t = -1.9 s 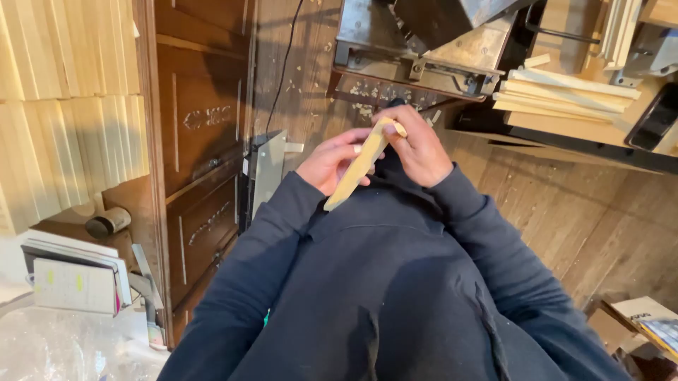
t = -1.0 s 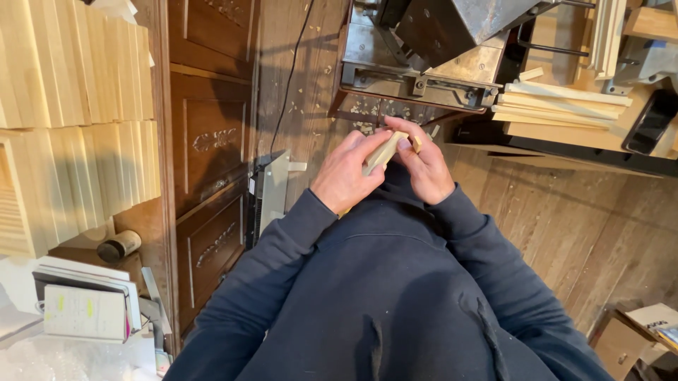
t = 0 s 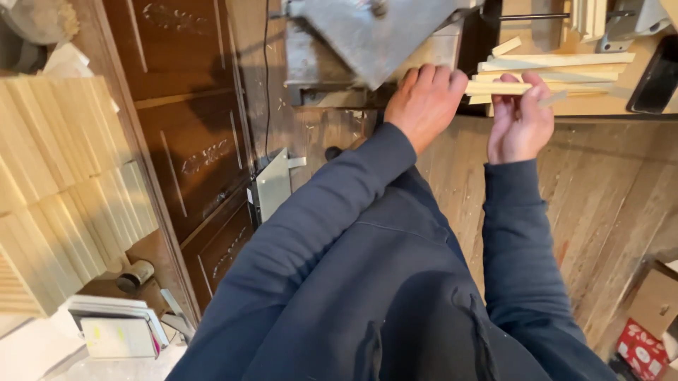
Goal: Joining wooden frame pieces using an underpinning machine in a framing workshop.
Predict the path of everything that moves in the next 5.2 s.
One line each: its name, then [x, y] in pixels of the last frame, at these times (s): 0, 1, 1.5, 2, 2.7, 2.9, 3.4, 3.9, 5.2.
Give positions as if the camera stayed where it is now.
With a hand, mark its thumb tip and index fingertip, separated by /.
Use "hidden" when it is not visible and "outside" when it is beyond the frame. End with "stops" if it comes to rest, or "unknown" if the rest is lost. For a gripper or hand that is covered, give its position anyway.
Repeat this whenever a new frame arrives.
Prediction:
short wooden frame strip: [487, 89] [484, 60] [495, 60] [493, 58] [498, 58] [499, 58] [500, 58] [482, 56] [509, 13]
short wooden frame strip: [488, 86] [485, 57] [496, 57] [494, 55] [500, 56] [500, 56] [501, 56] [482, 53] [511, 9]
small flat wooden shim: [552, 98] [541, 60] [540, 58] [538, 58] [536, 59] [538, 58] [537, 60] [556, 64] hidden
left hand: [447, 92]/[450, 79] [449, 74]/[443, 61] [452, 84]/[448, 79] [453, 78]/[450, 76] [452, 80]/[448, 78] [452, 78]/[448, 75] [450, 80]/[449, 72] [445, 71]/[442, 64] [459, 19]/[458, 19]
right hand: [540, 89]/[528, 76] [524, 55]/[516, 48] [526, 52]/[515, 45] [524, 51]/[512, 45] [522, 53]/[509, 46] [523, 53]/[511, 45] [522, 54]/[511, 47] [546, 51]/[533, 41] [489, 130]/[484, 120]

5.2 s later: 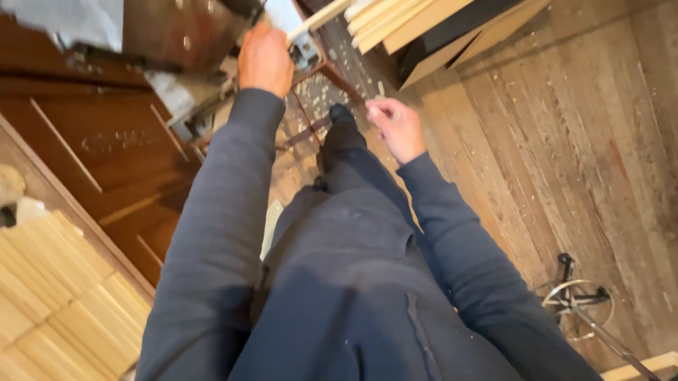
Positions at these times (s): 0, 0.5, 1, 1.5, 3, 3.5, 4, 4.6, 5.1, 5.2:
short wooden frame strip: [316, 20] [315, 26] [312, 30] [316, 32] [325, 29] [320, 29] [313, 34] [316, 37] [324, 33] [317, 42]
short wooden frame strip: [315, 17] [315, 24] [312, 28] [315, 30] [324, 27] [319, 27] [312, 32] [315, 35] [323, 31] [317, 40]
small flat wooden shim: hidden hidden [362, 6] [358, 14] hidden hidden hidden [364, 123] hidden hidden
left hand: [280, 49]/[283, 49] [285, 44]/[285, 46] [284, 47]/[286, 48] [288, 44]/[286, 48] [295, 40]/[293, 45] [294, 39]/[291, 43] [288, 46]/[283, 47] [290, 47]/[288, 46] [293, 48]/[293, 49] [298, 52]/[299, 52]
right hand: [373, 110]/[368, 105] [343, 19]/outside [346, 11]/[345, 0] [356, 21]/[365, 1] unknown

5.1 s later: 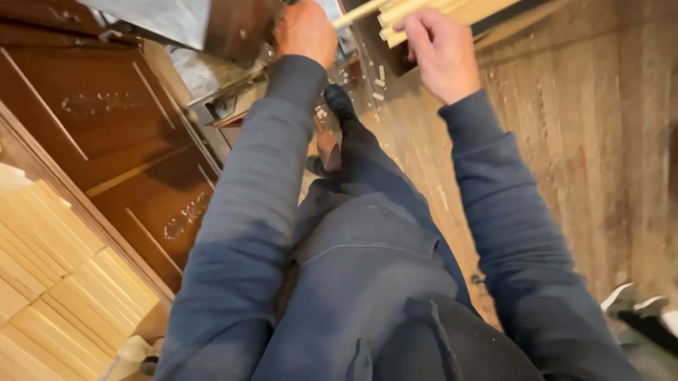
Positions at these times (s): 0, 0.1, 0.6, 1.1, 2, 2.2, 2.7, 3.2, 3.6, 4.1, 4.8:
short wooden frame strip: [355, 14] [352, 26] [380, 9] [391, 13] [409, 20] [402, 23] [395, 18] [388, 12] [374, 1] [372, 0] outside
short wooden frame strip: [354, 12] [352, 22] [378, 6] [390, 11] [409, 18] [401, 21] [394, 15] [387, 10] outside outside outside
left hand: [320, 25]/[317, 24] [324, 29]/[323, 30] [361, 18]/[361, 19] [375, 33]/[372, 30] [381, 41]/[375, 39] [381, 41]/[375, 37] [375, 34]/[367, 28] [368, 18]/[361, 11] [351, 19]/[346, 12] [351, 21]/[343, 10] [358, 18]/[348, 8]
right hand: [407, 25]/[399, 34] [383, 3]/[384, 6] [379, 6]/[392, 1] [423, 18]/outside [407, 4]/outside [402, 6]/[409, 2] outside outside outside outside outside

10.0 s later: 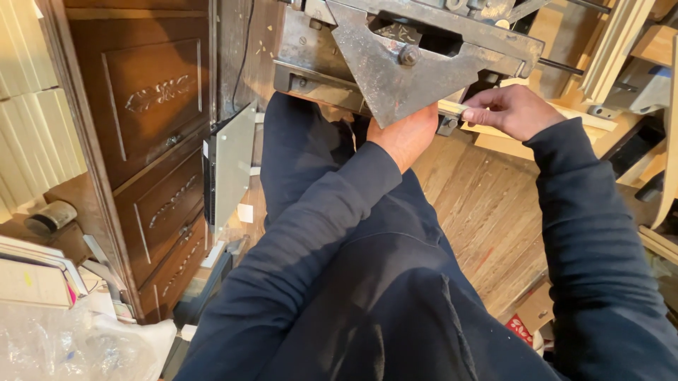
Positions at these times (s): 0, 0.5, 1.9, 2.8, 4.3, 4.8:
short wooden frame strip: [449, 109] [448, 106] [446, 107] [451, 106] [302, 241] [281, 239]
short wooden frame strip: [450, 106] [449, 103] [447, 103] [454, 103] [311, 249] [283, 246]
left hand: [421, 111]/[421, 97] [420, 111]/[420, 97] [423, 104]/[423, 97] [423, 106]/[423, 92] [288, 224]/[298, 200] [262, 236]/[266, 209]
right hand: [465, 115]/[468, 115] [467, 113]/[470, 118] [465, 112]/[466, 114] [472, 115]/[471, 116] [332, 256]/[295, 260] [286, 278]/[279, 264]

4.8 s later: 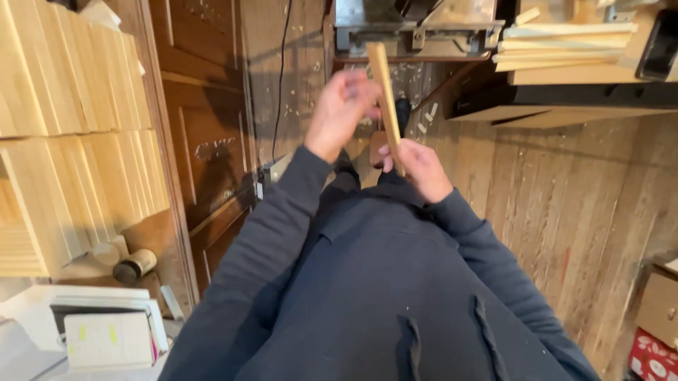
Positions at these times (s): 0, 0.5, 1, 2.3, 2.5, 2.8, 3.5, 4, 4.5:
short wooden frame strip: [386, 109] [364, 122] [344, 123] [415, 63] [412, 66] [406, 67] [405, 66] [433, 75] [425, 84]
short wooden frame strip: [391, 108] [371, 106] [487, 104] outside outside outside stops
long thin wooden strip: outside outside outside outside outside outside outside outside [673, 67]
left hand: [372, 92]/[368, 74] [360, 98]/[374, 102] [351, 83]/[364, 103] [410, 26]/[420, 49] [406, 26]/[415, 48] [398, 25]/[409, 47] [415, 47]/[411, 69] [437, 65]/[438, 83] [429, 67]/[442, 73]
right hand: [401, 147]/[386, 152] [404, 151]/[397, 148] [517, 133]/[504, 132] outside outside outside outside outside [614, 32]/[615, 14]

